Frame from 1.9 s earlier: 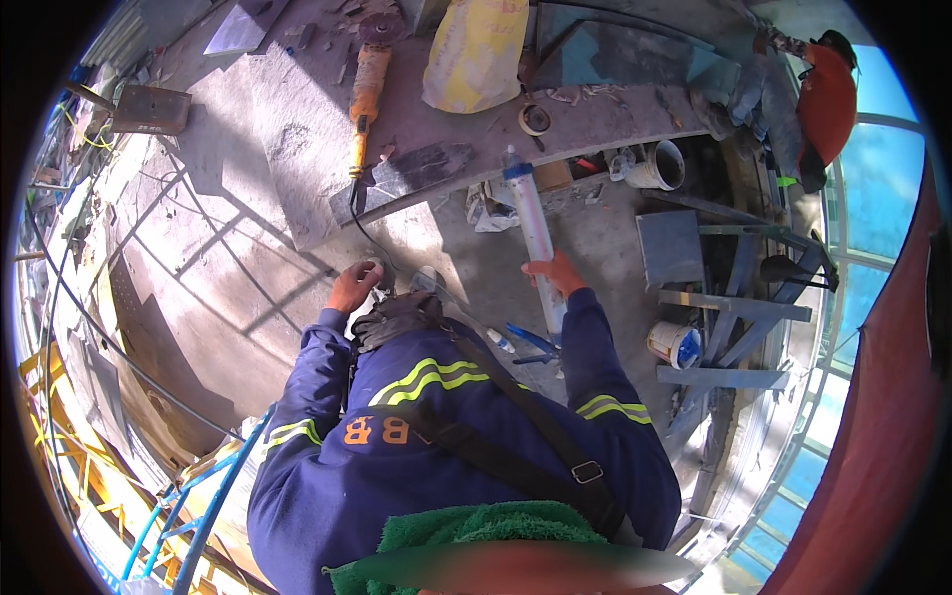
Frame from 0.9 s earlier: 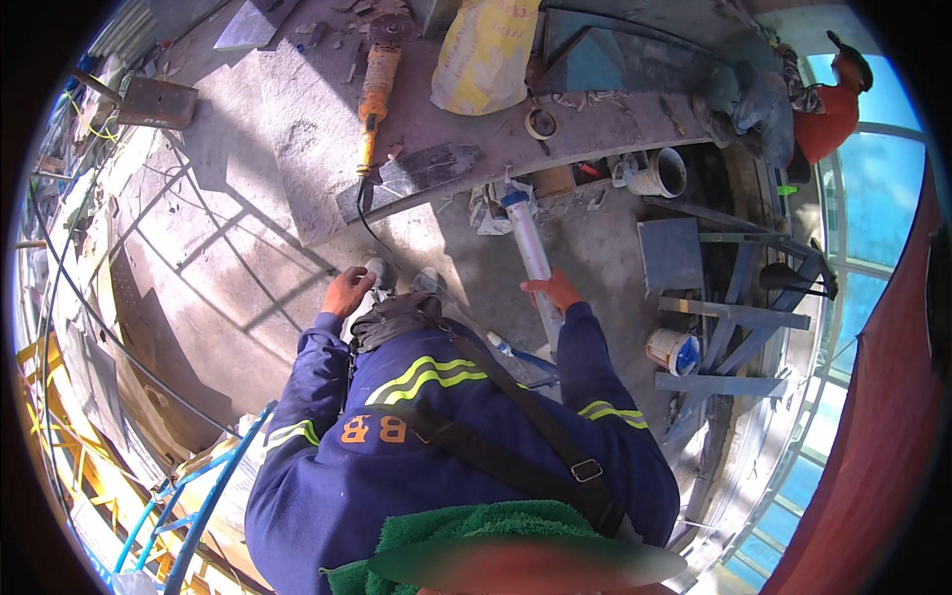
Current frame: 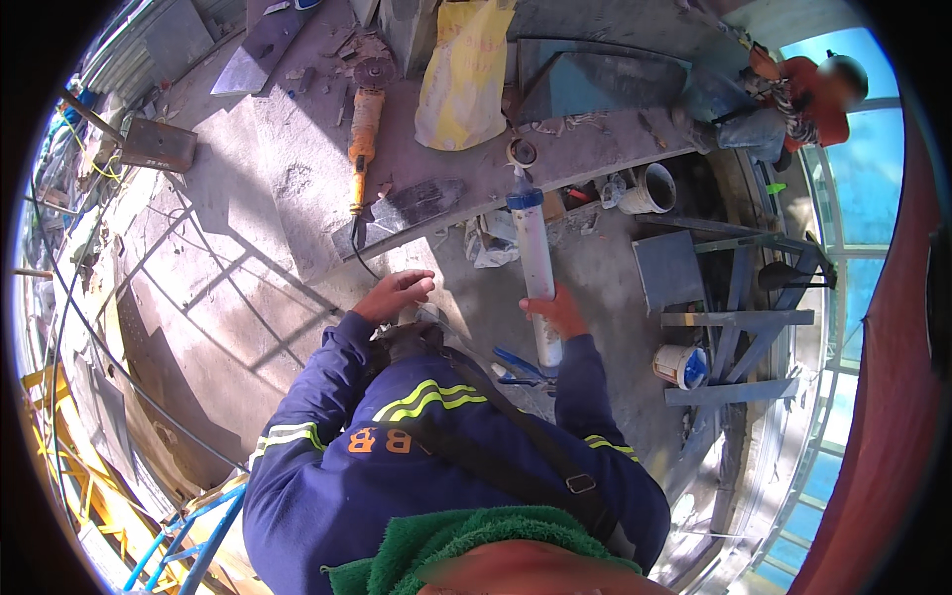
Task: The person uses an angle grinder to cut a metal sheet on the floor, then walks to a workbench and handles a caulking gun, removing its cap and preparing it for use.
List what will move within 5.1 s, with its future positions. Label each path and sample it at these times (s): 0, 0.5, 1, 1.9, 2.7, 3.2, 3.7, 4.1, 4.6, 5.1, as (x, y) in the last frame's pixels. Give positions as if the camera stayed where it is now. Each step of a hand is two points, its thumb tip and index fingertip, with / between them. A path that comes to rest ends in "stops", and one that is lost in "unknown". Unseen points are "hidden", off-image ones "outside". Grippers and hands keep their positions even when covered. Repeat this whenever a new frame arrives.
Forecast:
silver caulking gun with blue handle: (538, 277) (543, 270) (665, 108) outside outside outside outside outside outside outside
blue screw cap ring: (524, 198) (519, 180) (620, 8) outside outside outside outside outside outside outside
translucent plastic nozzle: (521, 178) (512, 157) outside outside outside outside outside outside outside outside
left hand: (428, 282)/(431, 275) (482, 281)/(484, 265) (431, 298)/(429, 283) (445, 261)/(452, 254) (424, 248)/(432, 240) (432, 262)/(435, 252) (435, 250)/(439, 241) (438, 243)/(442, 236) (435, 238)/(439, 232) (436, 231)/(440, 223)
right hand: (523, 303)/(530, 287) (534, 297)/(533, 275) (646, 113)/(663, 96) outside outside (673, 12)/outside outside outside outside outside

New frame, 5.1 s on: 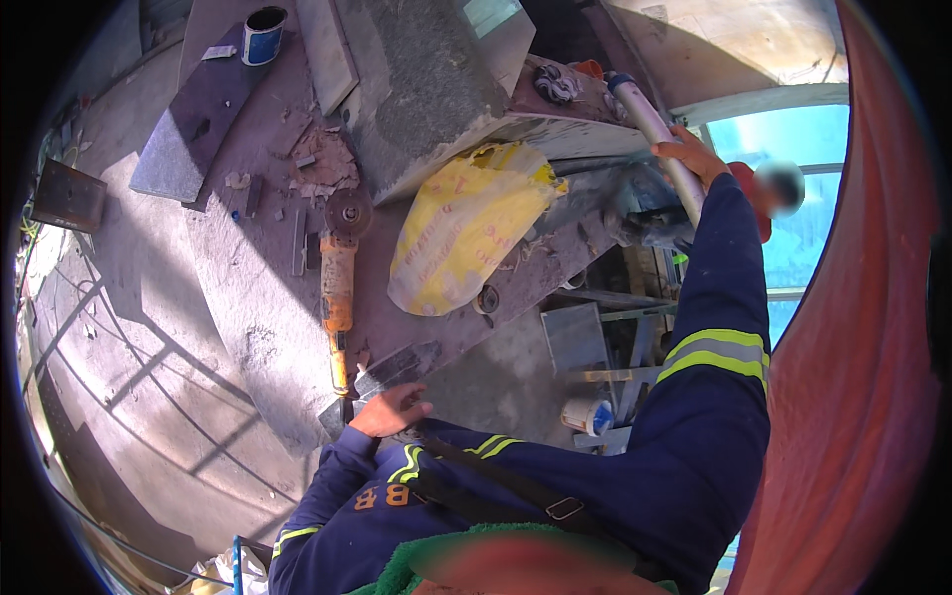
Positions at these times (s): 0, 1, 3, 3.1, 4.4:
silver caulking gun with blue handle: (669, 150) (656, 179) (705, 152) (706, 152) (602, 263)
blue screw cap ring: (620, 83) (614, 93) (613, 113) (614, 113) (631, 156)
translucent plastic nozzle: (610, 74) hidden (599, 106) (600, 106) (636, 142)
left hand: (428, 410)/(420, 388) (574, 290)/(569, 271) (728, 148)/(726, 156) (727, 147)/(727, 156) (632, 274)/(606, 245)
right hand: (656, 147)/(663, 134) (637, 157)/(639, 149) (801, 186)/(798, 170) (801, 187)/(798, 170) (596, 360)/(587, 349)

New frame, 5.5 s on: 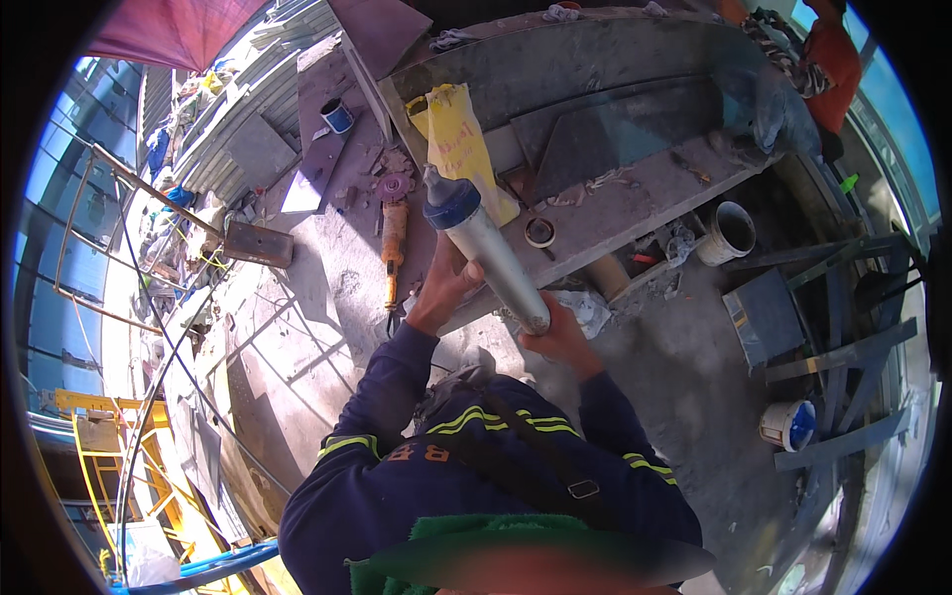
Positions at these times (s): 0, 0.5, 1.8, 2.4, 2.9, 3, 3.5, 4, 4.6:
silver caulking gun with blue handle: (501, 272) (502, 325) (546, 321) (559, 319) (613, 314) (616, 315) (614, 318) (613, 339) (617, 343)
blue screw cap ring: (451, 204) (445, 254) (511, 249) (530, 245) (608, 212) (615, 210) (609, 216) (615, 248) (658, 255)
translucent plastic nozzle: (436, 181) (428, 239) (501, 230) (520, 224) (605, 189) (613, 186) (606, 192) (615, 227) (665, 235)
left hand: (477, 267)/(476, 221) (451, 275)/(471, 242) (381, 274)/(461, 259) (436, 271)/(473, 258) (431, 251)/(495, 247) (430, 252)/(494, 249) (493, 274)/(503, 258) (476, 266)/(455, 234) (418, 188)/(442, 183)
right hand: (521, 338)/(524, 299) (525, 392)/(520, 357) (547, 387)/(554, 351) (560, 391)/(564, 362) (597, 379)/(593, 349) (600, 378)/(596, 349) (592, 374)/(596, 354) (587, 393)/(596, 380) (570, 389)/(580, 378)

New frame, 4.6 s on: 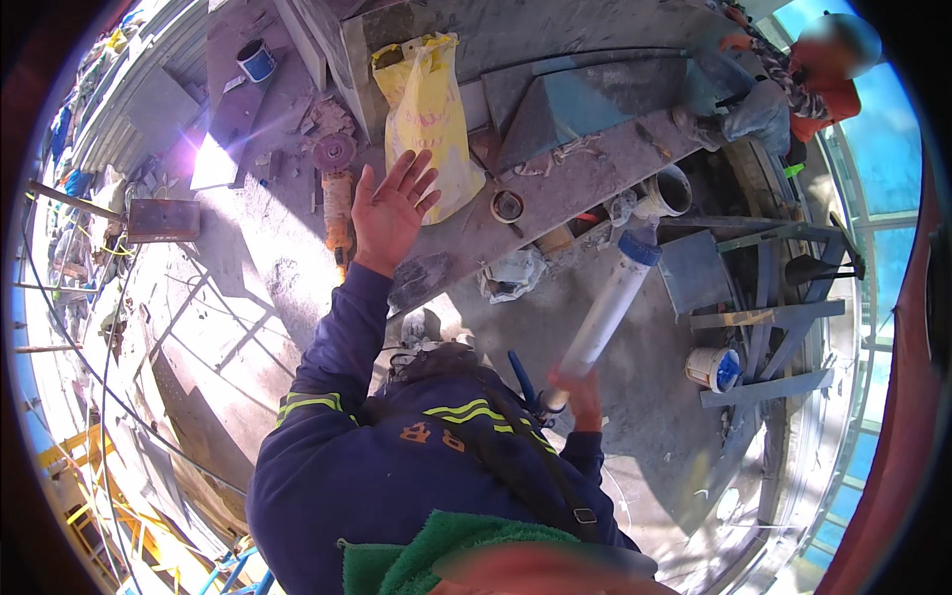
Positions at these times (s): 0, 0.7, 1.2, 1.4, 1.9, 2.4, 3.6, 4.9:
silver caulking gun with blue handle: (595, 330) (614, 334) (591, 327) (583, 320) (572, 329) (573, 352) (669, 341) (683, 278)
blue screw cap ring: (640, 247) (677, 259) (636, 255) (622, 248) (596, 269) (595, 284) (696, 291) (685, 222)
translucent plastic nozzle: (649, 229) (688, 241) (619, 221) (604, 216) (569, 234) (580, 254) (675, 268) (656, 230)
left hand: (384, 166)/(405, 154) (432, 165)/(397, 172) (624, 259)/(639, 215) (623, 257)/(615, 206) (570, 266)/(574, 226) (572, 282)/(579, 256) (687, 296)/(680, 280) (674, 220)/(676, 223)
right hand: (552, 377)/(558, 363) (564, 381)/(574, 353) (545, 385)/(549, 357) (540, 373)/(551, 350) (543, 386)/(556, 356) (544, 406)/(567, 386) (649, 382)/(657, 367) (702, 324)/(699, 307)

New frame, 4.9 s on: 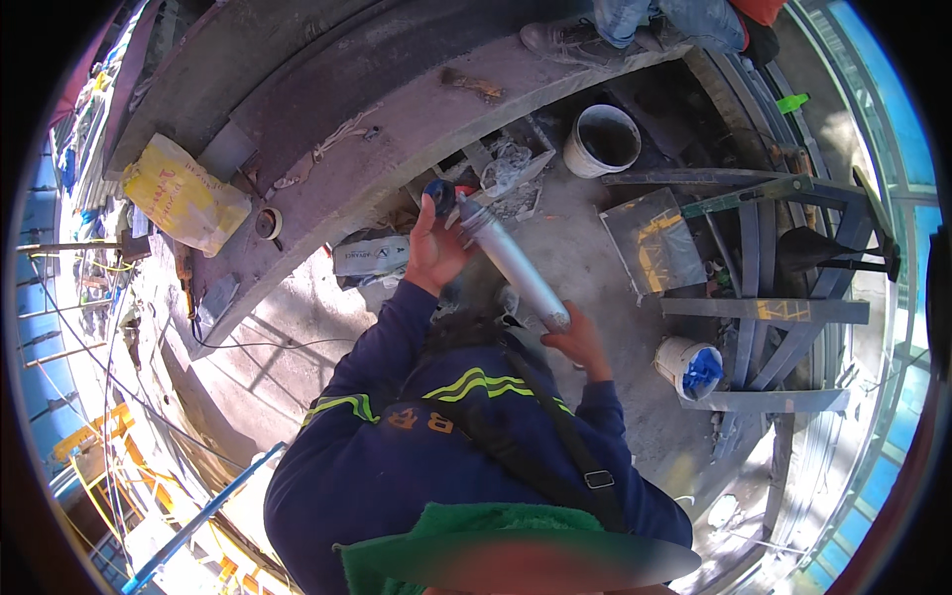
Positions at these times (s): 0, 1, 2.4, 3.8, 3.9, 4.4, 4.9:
silver caulking gun with blue handle: (519, 269) (499, 248) (494, 267) (468, 252) (466, 252) (473, 258) (476, 247)
blue screw cap ring: (439, 198) (325, 196) stops
translucent plastic nozzle: (464, 205) (451, 177) (409, 209) (314, 235) (305, 234) (305, 210) (298, 215)
left hand: (422, 198)/(461, 197) (356, 201)/(328, 197) (415, 216)/(432, 199) (297, 231)/(330, 230) (291, 227)/(319, 233) (311, 192)/(300, 214) (257, 204)/(292, 218)
right hand: (546, 338)/(556, 310) (513, 318)/(530, 292) (518, 334)/(524, 301) (495, 310)/(506, 283) (492, 310)/(505, 283) (487, 317)/(503, 291) (495, 309)/(510, 285)

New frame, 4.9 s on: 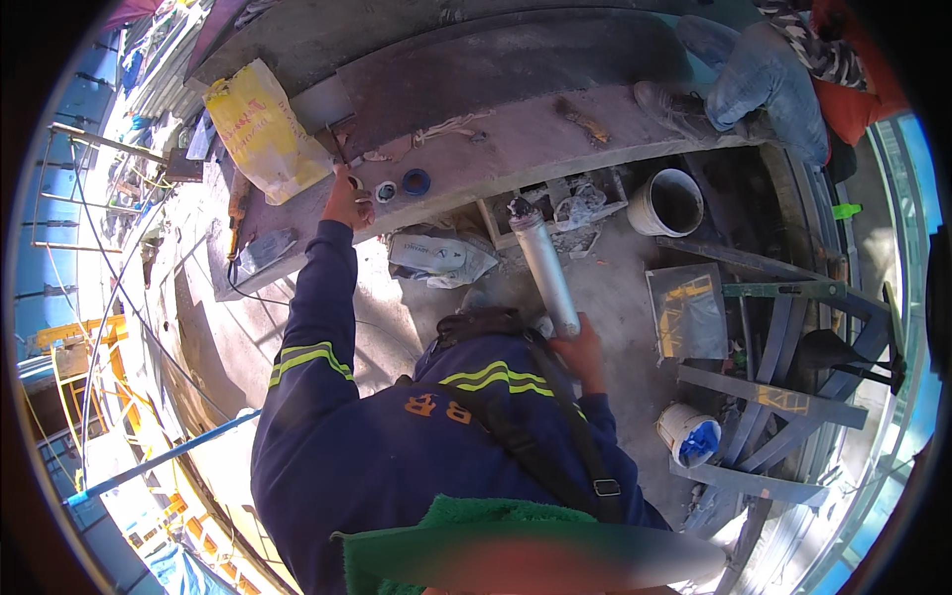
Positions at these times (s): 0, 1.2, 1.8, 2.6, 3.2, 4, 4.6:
silver caulking gun with blue handle: (549, 277) (562, 276) (543, 277) (591, 280) (588, 282) (519, 279) (430, 318)
left hand: (339, 168)/(368, 193) (477, 235)/(487, 211) (483, 199)/(495, 206) (548, 200)/(553, 211) (618, 275)/(608, 257) (580, 285)/(574, 246) (465, 319)/(442, 300)
right hand: (552, 340)/(569, 320) (565, 342)/(573, 309) (657, 354)/(668, 328) (681, 383)/(663, 367) (601, 349)/(621, 320) (626, 321)/(661, 283) (590, 241)/(596, 229)

